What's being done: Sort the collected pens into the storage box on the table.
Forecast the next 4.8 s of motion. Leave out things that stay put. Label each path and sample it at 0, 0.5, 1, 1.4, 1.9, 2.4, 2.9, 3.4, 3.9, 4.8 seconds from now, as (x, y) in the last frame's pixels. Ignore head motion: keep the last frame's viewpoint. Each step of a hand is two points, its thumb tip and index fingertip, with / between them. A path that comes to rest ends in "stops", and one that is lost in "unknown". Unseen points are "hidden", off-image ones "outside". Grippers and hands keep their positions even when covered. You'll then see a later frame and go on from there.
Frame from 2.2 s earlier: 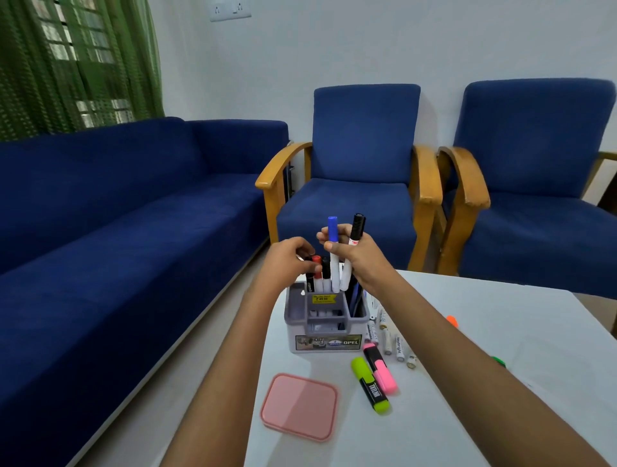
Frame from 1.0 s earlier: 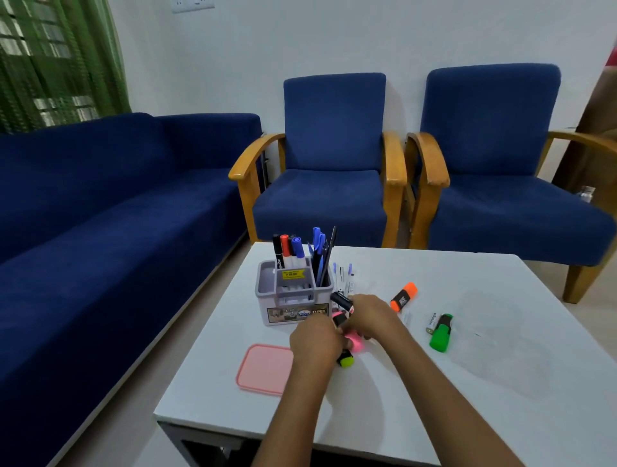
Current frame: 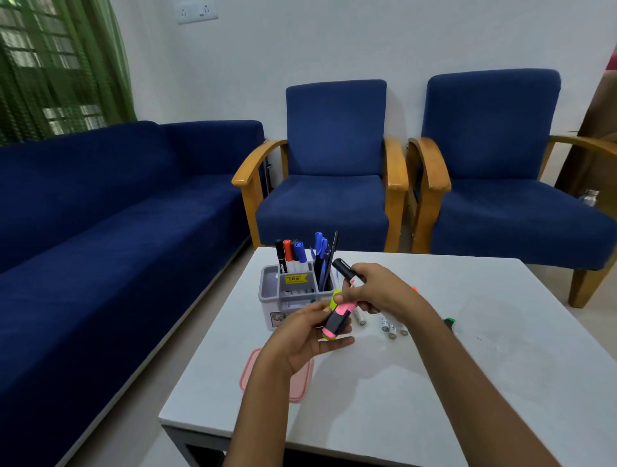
black-capped white marker: (351, 275) (297, 222) (267, 259) (264, 260) (265, 259) (298, 240) (400, 276) (306, 241) (273, 261) (420, 277)
yellow highlighter: (335, 301) (261, 246) (263, 255) (265, 261) (267, 269) (273, 267) stops
pink highlighter: (338, 319) (278, 249) (265, 273) (267, 273) (270, 274) stops
orange highlighter: (415, 290) (415, 290) (415, 290) (415, 290) (415, 290) (415, 290) (406, 308) (285, 254) (273, 274) (277, 278)
left hand: (330, 311)/(345, 308) (267, 255)/(262, 247) (262, 262)/(270, 253) (267, 271)/(276, 260) (272, 277)/(272, 261) (270, 282)/(268, 266) (270, 282)/(269, 265) (275, 283)/(264, 266) (282, 279)/(278, 268) (277, 279)/(270, 266)
right hand: (333, 299)/(342, 288) (282, 234)/(288, 226) (268, 263)/(265, 254) (274, 263)/(269, 256) (275, 267)/(270, 254) (293, 248)/(292, 246) (400, 296)/(411, 292) (285, 244)/(286, 235) (276, 272)/(270, 265) (435, 287)/(439, 287)

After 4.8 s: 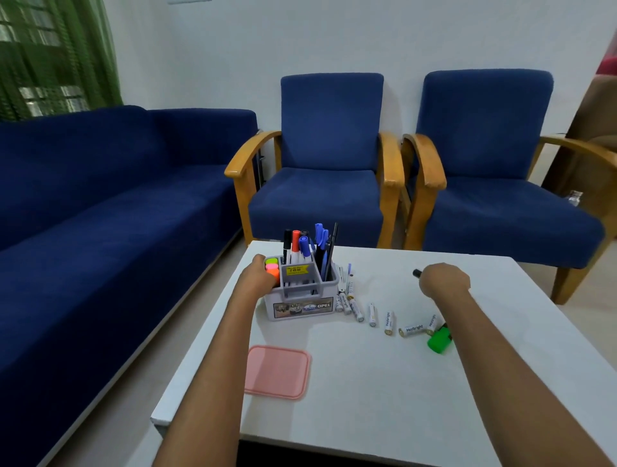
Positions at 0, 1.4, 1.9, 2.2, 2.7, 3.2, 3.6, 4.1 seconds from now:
black-capped white marker: (418, 273) (388, 255) (344, 306) (324, 320) (299, 256) (277, 258) (280, 243) (287, 251)
green highlighter: (442, 338) (377, 287) (343, 334) (329, 335) (275, 259) (270, 271) (274, 274) (274, 274)
left hand: (274, 274)/(266, 261) (272, 275)/(263, 259) (274, 275)/(263, 260) (273, 274)/(265, 260) (278, 273)/(266, 265) (270, 284)/(277, 252) stops
right hand: (434, 284)/(437, 284) (380, 279)/(383, 271) (346, 338)/(345, 303) (327, 341)/(323, 319) (275, 249)/(274, 240) (271, 270)/(267, 254) (266, 251)/(271, 250) (291, 219)/(283, 229)

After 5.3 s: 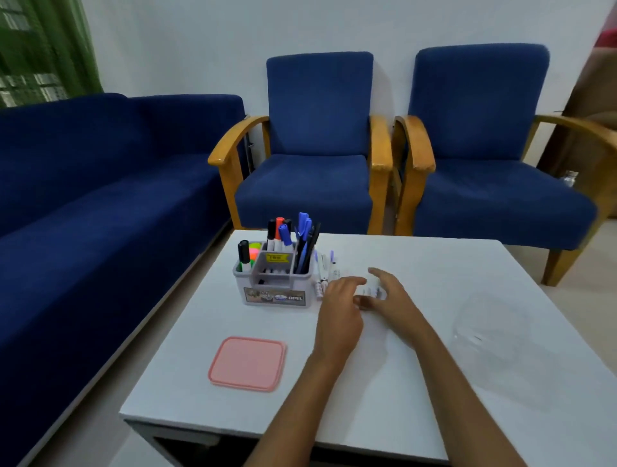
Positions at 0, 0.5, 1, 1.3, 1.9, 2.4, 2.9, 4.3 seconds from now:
clear plastic container: (489, 337) (489, 337) (489, 337) (489, 337) (489, 337) (458, 325) (426, 312) (397, 301)
bunch of white batteries: (370, 292) (373, 300) (385, 285) (393, 275) (410, 256) (428, 237) (436, 258) (397, 312)
small bunch of white batteries: (324, 286) (324, 286) (324, 286) (324, 286) (324, 286) (324, 286) (324, 286) (329, 301)
left hand: (348, 303)/(363, 279) (359, 309)/(359, 282) (383, 306)/(359, 299) (383, 296)/(365, 295) (391, 265)/(372, 281) (439, 336)/(425, 294) (442, 330)/(419, 322) (317, 320)/(319, 299)
right hand: (354, 291)/(367, 267) (363, 305)/(360, 290) (390, 271)/(389, 264) (397, 269)/(391, 263) (379, 293)/(365, 289) (420, 212)/(412, 208) (416, 237)/(405, 237) (321, 287)/(318, 277)

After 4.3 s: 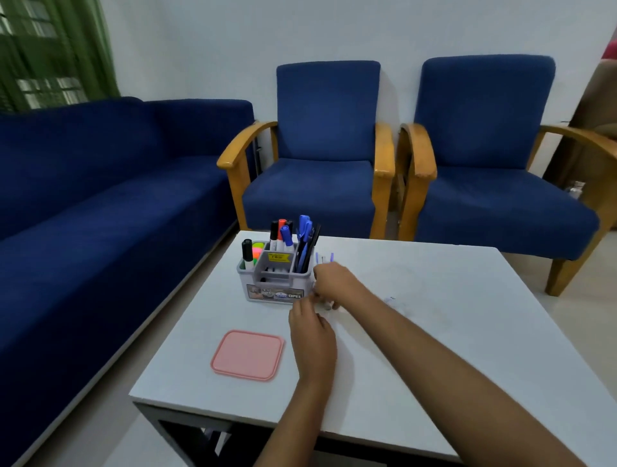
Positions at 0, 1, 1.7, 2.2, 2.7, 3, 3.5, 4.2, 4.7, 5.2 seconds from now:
small bunch of white batteries: (327, 301) hidden hidden (391, 294) (378, 272) (370, 257) hidden hidden hidden hidden
bunch of clear pens with blue tips: (324, 259) (324, 259) (324, 259) (324, 259) (324, 259) (324, 259) (332, 262) (345, 268) (290, 266) (260, 248)
left hand: (315, 318)/(318, 299) (308, 317)/(316, 306) (306, 319)/(316, 307) (343, 290)/(353, 281) (343, 276)/(349, 272) (358, 244)/(358, 241) (337, 262)/(334, 252) (339, 273)/(345, 263) (278, 270)/(288, 262) (260, 285)/(243, 276)
right hand: (320, 287)/(318, 279) (314, 297)/(316, 284) (329, 258)/(324, 252) (387, 272)/(386, 257) (398, 253)/(395, 252) (363, 242)/(360, 238) (387, 263)/(385, 264) (331, 246)/(338, 232) (281, 258)/(279, 245) (260, 240)/(258, 236)

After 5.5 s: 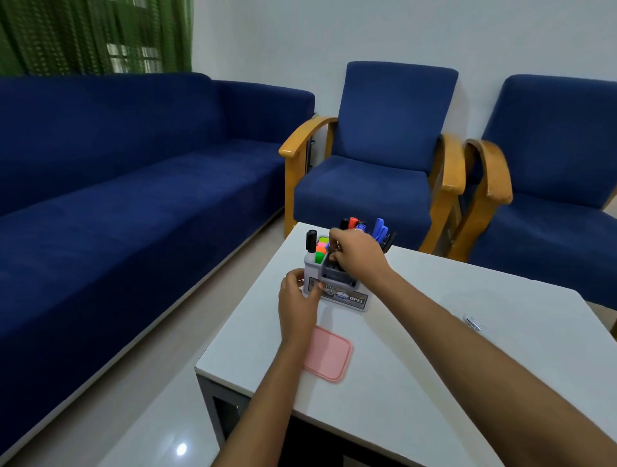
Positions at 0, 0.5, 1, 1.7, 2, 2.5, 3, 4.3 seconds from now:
pink plastic lid: (327, 353) (327, 353) (370, 346) (490, 300) (470, 305) (452, 296) (456, 292) (387, 258)
clear plastic container: (472, 316) (472, 316) (472, 316) (467, 321) (461, 323) (448, 318) (451, 314) (384, 279)
grey desk organizer: (339, 282) (339, 282) (339, 282) (339, 282) (339, 282) (339, 282) (339, 282) (332, 253)
bunch of white batteries: (471, 324) (471, 324) (471, 324) (473, 336) (465, 333) (447, 326) (449, 322) (383, 287)
left hand: (320, 283)/(308, 272) (271, 290)/(281, 277) (323, 290)/(333, 304) (464, 342)/(444, 303) (457, 338)/(441, 291) (423, 272)/(430, 281) (423, 264)/(426, 268) (365, 266)/(303, 252)
right hand: (337, 246)/(338, 247) (308, 323)/(310, 302) (364, 347)/(354, 325) (476, 311)/(462, 279) (439, 280)/(447, 277) (431, 273)/(432, 265) (430, 253)/(436, 271) (380, 245)/(391, 241)

